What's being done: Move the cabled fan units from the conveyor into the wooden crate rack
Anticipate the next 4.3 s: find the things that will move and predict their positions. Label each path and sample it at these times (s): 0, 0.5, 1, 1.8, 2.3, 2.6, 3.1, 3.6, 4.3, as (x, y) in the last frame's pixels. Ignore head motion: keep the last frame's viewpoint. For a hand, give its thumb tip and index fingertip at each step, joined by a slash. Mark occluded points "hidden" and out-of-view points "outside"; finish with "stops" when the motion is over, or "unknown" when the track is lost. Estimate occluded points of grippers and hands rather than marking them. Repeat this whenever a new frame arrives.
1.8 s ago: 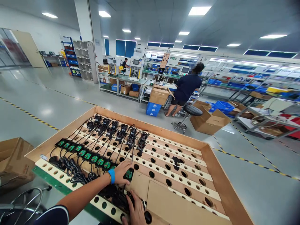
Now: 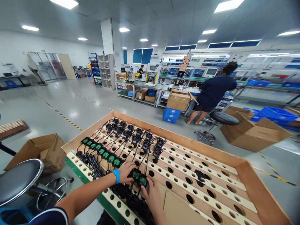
black cabled fan unit with green circuit board: (136, 175) (129, 171) (136, 171) (138, 174) stops
black cabled fan unit with green circuit board: (143, 181) (138, 176) (145, 182) stops
left hand: (133, 182)/(137, 166) (127, 175)/(131, 164) (136, 177)/(140, 169) (138, 173)/(141, 173) (138, 173)/(140, 174) (139, 170)/(140, 172) (142, 172)/(140, 174) stops
right hand: (145, 185)/(146, 178) (139, 180)/(140, 175) (139, 182)/(140, 177) stops

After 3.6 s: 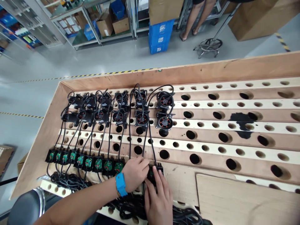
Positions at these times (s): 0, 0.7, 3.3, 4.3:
left hand: (147, 167)/(146, 170) (147, 167)/(146, 171) (118, 179)/(122, 160) (123, 172)/(124, 159)

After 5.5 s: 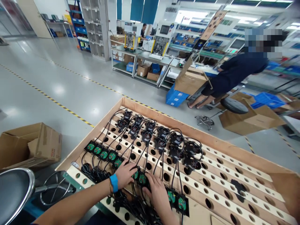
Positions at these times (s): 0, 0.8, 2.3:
left hand: (136, 180)/(138, 168) (118, 169)/(123, 156) (101, 160)/(109, 148)
right hand: (147, 185)/(145, 173) (128, 173)/(129, 161) (113, 160)/(117, 152)

